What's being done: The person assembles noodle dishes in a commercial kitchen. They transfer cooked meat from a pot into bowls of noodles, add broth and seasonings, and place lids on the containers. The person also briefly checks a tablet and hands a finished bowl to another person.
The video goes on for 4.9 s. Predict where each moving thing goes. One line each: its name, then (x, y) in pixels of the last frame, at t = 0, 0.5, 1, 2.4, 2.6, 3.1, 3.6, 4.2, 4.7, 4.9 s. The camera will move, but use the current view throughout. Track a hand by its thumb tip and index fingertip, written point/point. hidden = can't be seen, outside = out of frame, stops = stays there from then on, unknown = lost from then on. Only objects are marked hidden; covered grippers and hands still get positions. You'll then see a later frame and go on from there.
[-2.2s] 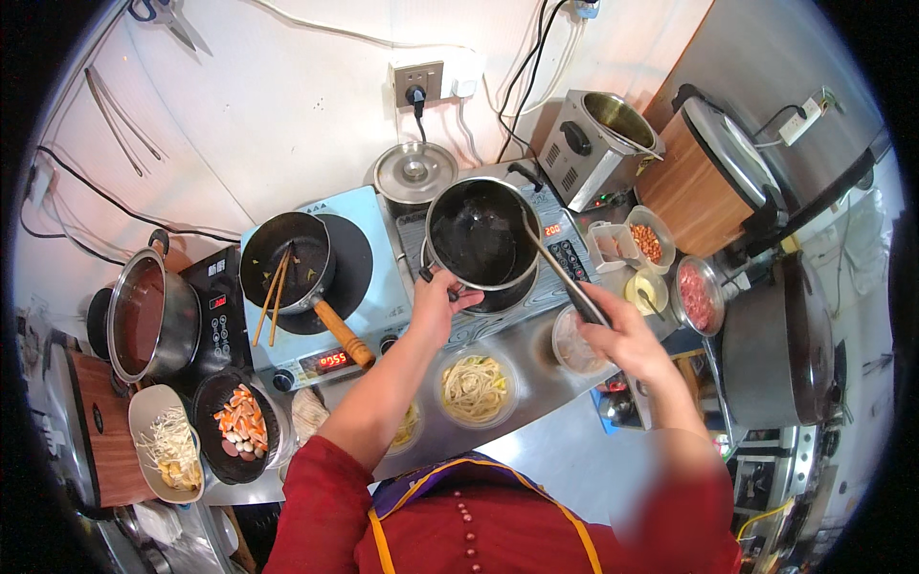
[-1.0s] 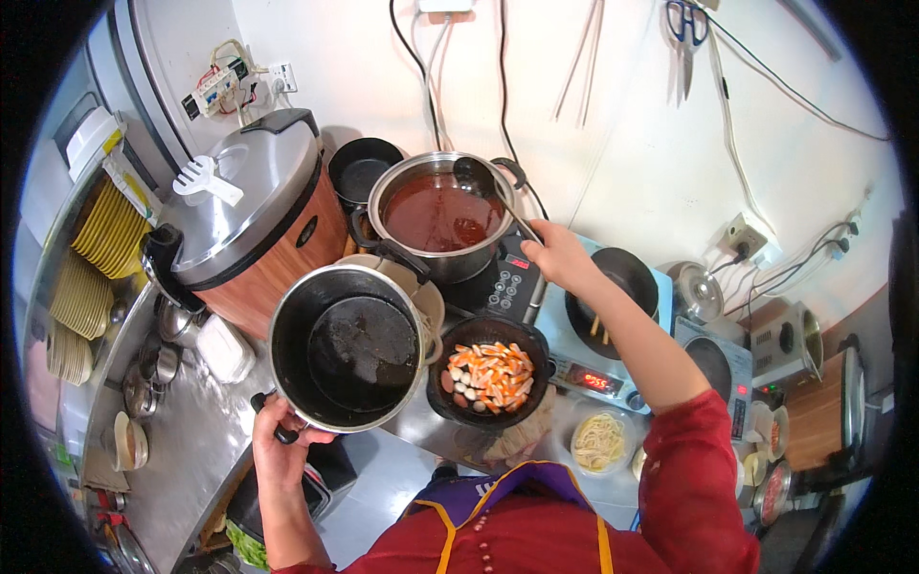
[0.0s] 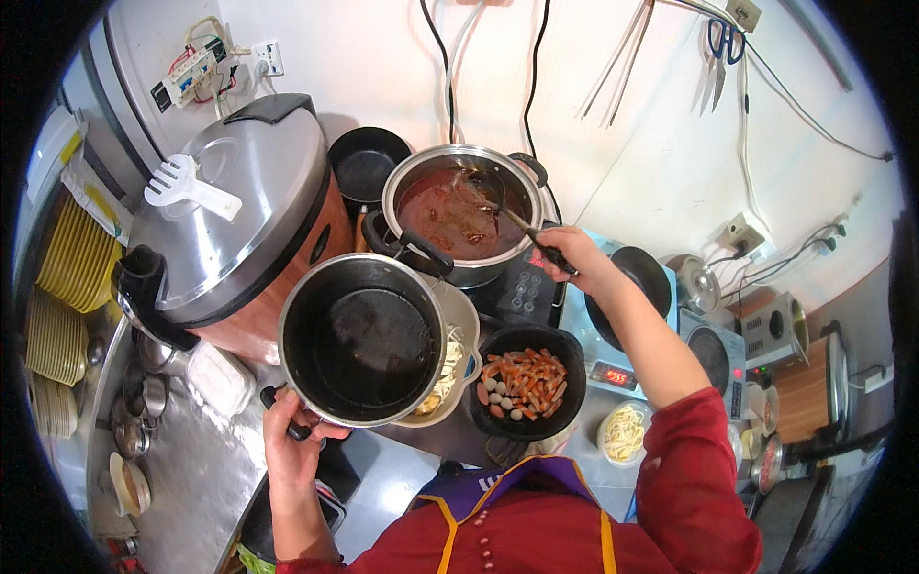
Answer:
steel pot with black interior: (363, 340) (371, 338) (370, 338) (324, 357) (323, 363) (324, 362) (330, 351) (759, 350) (737, 371) (738, 365)
metal ladle with black handle: (520, 224) (511, 203) (518, 226) (483, 228) (494, 241) (479, 272) stops
left hand: (284, 391)/(314, 384) (304, 406)/(314, 378) (269, 376)/(278, 371) (226, 402)/(235, 395) (227, 405)/(236, 397) (224, 402)/(234, 394) (205, 394)/(218, 369) (703, 378)/(713, 346) (720, 375)/(714, 375) (728, 371)/(713, 375)
right hand: (540, 236)/(540, 251) (542, 238)/(542, 223) (544, 247)/(548, 245) (520, 251)/(513, 238) (523, 268)/(528, 258) (554, 314)/(533, 308) (563, 303)/(549, 289) (767, 430)/(768, 420) (767, 450)/(766, 443) (769, 439)/(767, 432)

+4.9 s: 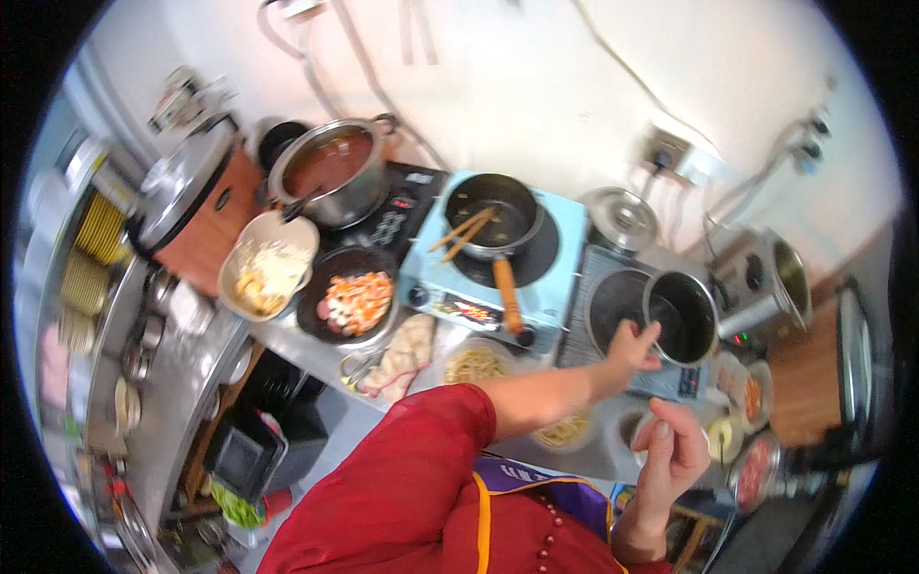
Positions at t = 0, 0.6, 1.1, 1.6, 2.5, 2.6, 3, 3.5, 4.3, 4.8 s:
metal ladle with black handle: (302, 202) (302, 202) (302, 202) (302, 202) (302, 202) (302, 202) (302, 202) (331, 214) (493, 289) (456, 279)
small saucepan with wooden handle: (492, 217) (488, 207) (184, 298) (166, 359) (169, 351) stops
two-handled steel pot of red broth: (332, 172) (332, 172) (332, 172) (332, 172) (332, 172) (332, 172) (342, 176) (377, 170) (540, 236) (577, 223)
left hand: (656, 323)/(644, 330) (367, 418)/(378, 414) (285, 441)/(300, 441) (233, 487)/(243, 483) (253, 210)/(256, 212) (267, 195)/(270, 202) (268, 187)/(275, 197) (279, 156)/(291, 172) (428, 190)/(440, 209) (257, 276)/(258, 265)
right hand: (661, 419)/(654, 404) (524, 277)/(517, 273) (216, 367)/(230, 356) (190, 397)/(195, 395) (369, 171)/(374, 181) (393, 138)/(400, 148) (398, 124)/(404, 138) (451, 115)/(460, 133) (621, 203)/(629, 213) (647, 191)/(654, 189)

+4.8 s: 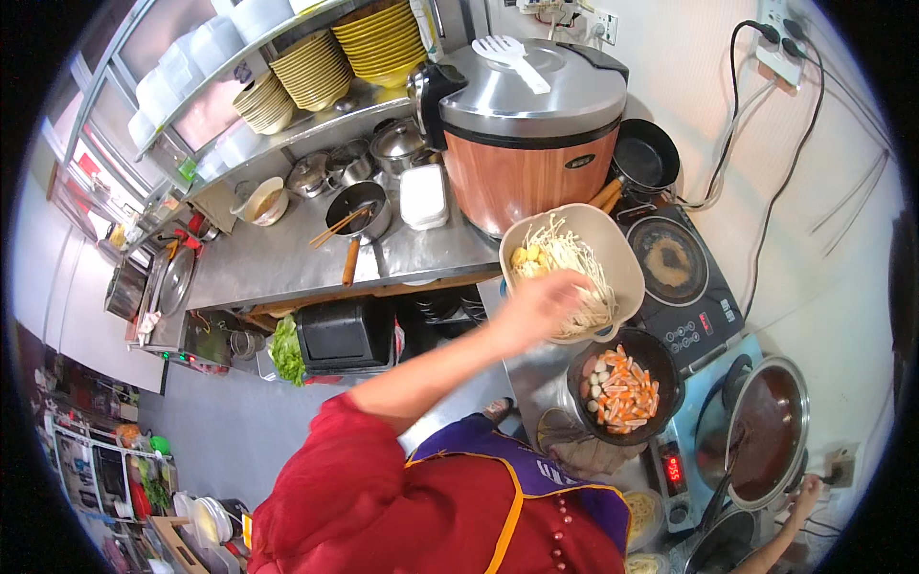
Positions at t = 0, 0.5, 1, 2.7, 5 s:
small saucepan with wooden handle: (359, 212) (360, 210) (342, 227) (717, 274) hidden
left hand: (579, 304)/(586, 290) (356, 260)/(359, 267) (274, 295)/(288, 297) (652, 364)/(664, 344) unknown
right hand: (809, 472)/(812, 471) (771, 447)/(770, 433) (557, 405)/(550, 397) (573, 497)/(570, 488) (129, 374)/(132, 374)

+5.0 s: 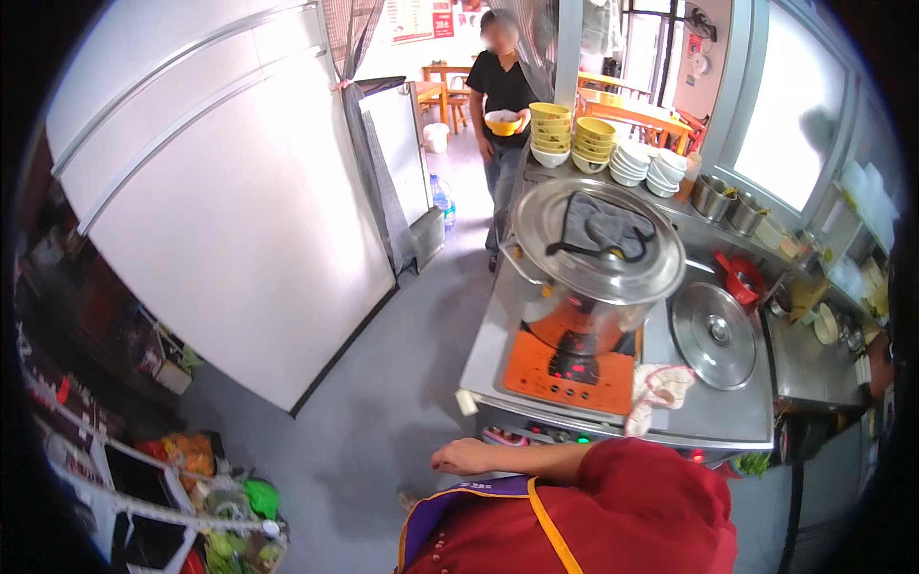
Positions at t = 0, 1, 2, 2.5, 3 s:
crumpled beige cloth: hidden hidden (572, 176) (586, 200) hidden
right hand: (442, 470)/(438, 466) (399, 302)/(402, 304) (526, 183)/(529, 184) (598, 191)/(603, 198) (581, 86)/(585, 86)

